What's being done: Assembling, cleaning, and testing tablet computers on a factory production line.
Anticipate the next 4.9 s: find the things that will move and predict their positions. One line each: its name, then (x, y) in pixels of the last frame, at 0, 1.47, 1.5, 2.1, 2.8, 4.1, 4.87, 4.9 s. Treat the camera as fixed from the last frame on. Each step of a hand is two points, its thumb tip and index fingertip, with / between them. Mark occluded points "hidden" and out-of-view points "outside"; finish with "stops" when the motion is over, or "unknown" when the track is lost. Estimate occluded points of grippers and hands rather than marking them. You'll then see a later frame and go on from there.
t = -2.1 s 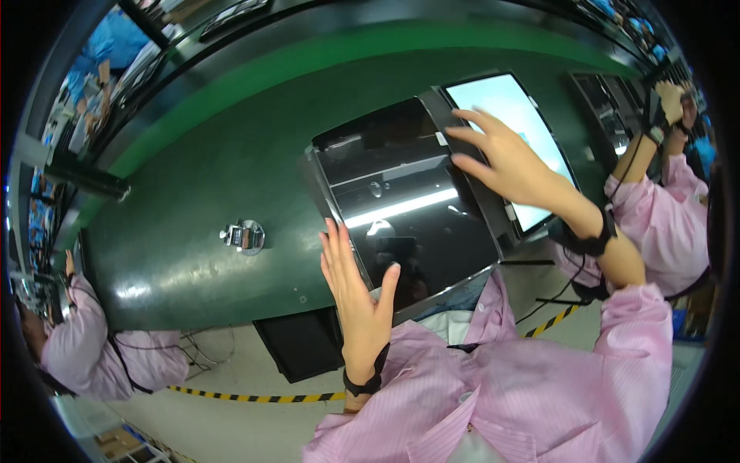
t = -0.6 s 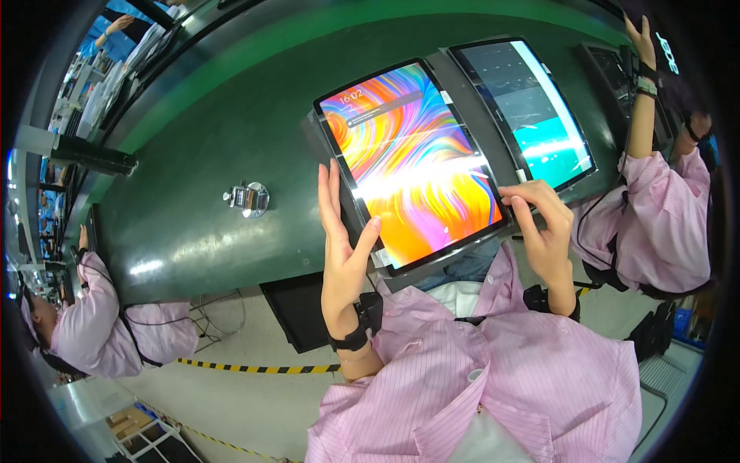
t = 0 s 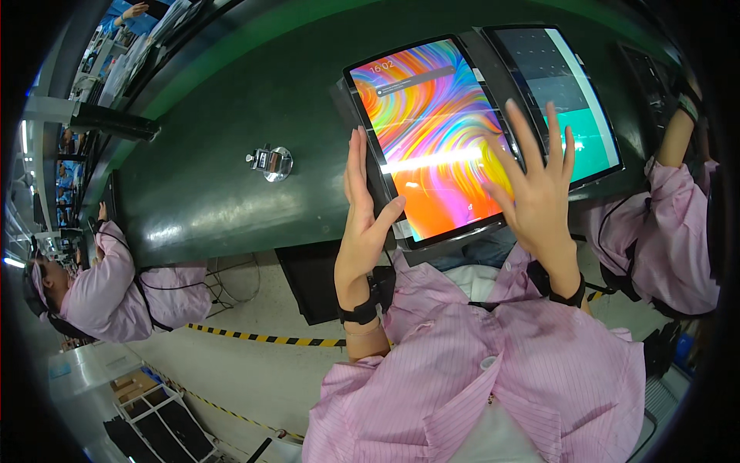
right hand: (493, 188)/(490, 159) (504, 242)/(488, 222) (502, 246)/(487, 226) (512, 238)/(495, 219) (526, 201)/(530, 181) (458, 171)/(466, 121) (462, 133)/(480, 90) (464, 132)/(482, 90)

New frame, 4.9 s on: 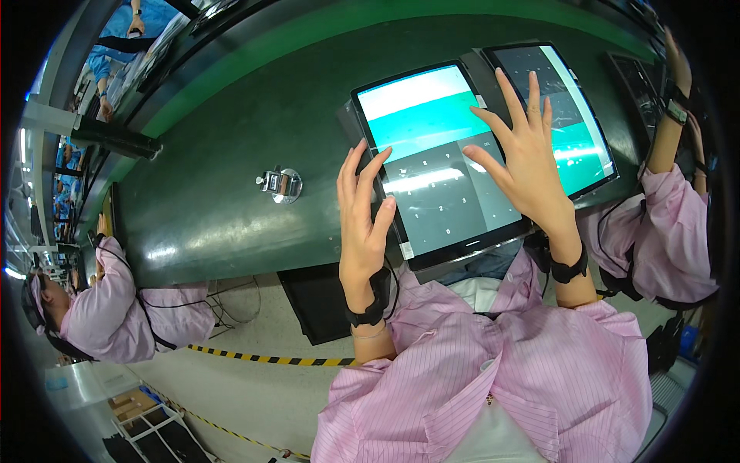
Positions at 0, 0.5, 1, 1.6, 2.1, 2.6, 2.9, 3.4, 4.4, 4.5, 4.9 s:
left hand: (394, 200)/(385, 154) (389, 200)/(379, 152) (383, 201)/(392, 163) (377, 200)/(390, 161) (376, 199)/(379, 153) (366, 199)/(366, 153) (361, 197)/(353, 147) (314, 192)/(313, 148) (318, 193)/(320, 148) (320, 193)/(322, 149) (324, 194)/(327, 151)
right hand: (468, 152)/(483, 110) (464, 150)/(482, 110) (438, 202)/(434, 167) (471, 155)/(484, 117) (467, 151)/(484, 110) (502, 141)/(513, 103) (627, 137)/(612, 131) (602, 159)/(599, 143) (568, 208)/(558, 196) (571, 205)/(562, 191) (563, 103)/(556, 79)

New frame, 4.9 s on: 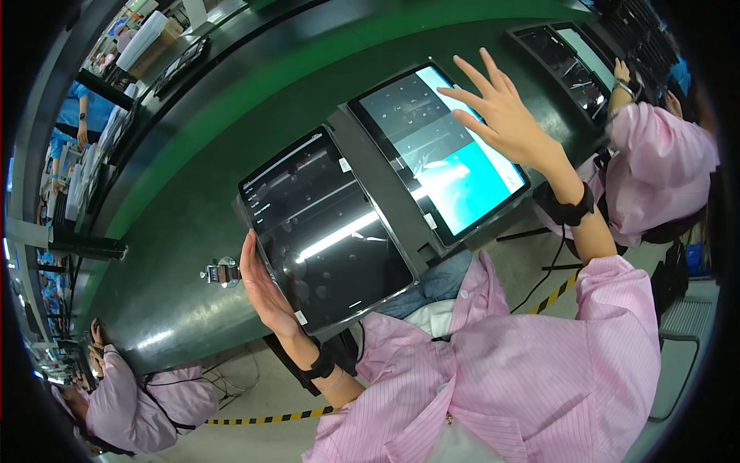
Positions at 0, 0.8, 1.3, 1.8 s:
right hand: (459, 115)/(449, 90) (442, 82)/(429, 64) (505, 176)/(488, 171) (508, 210)/(492, 202)

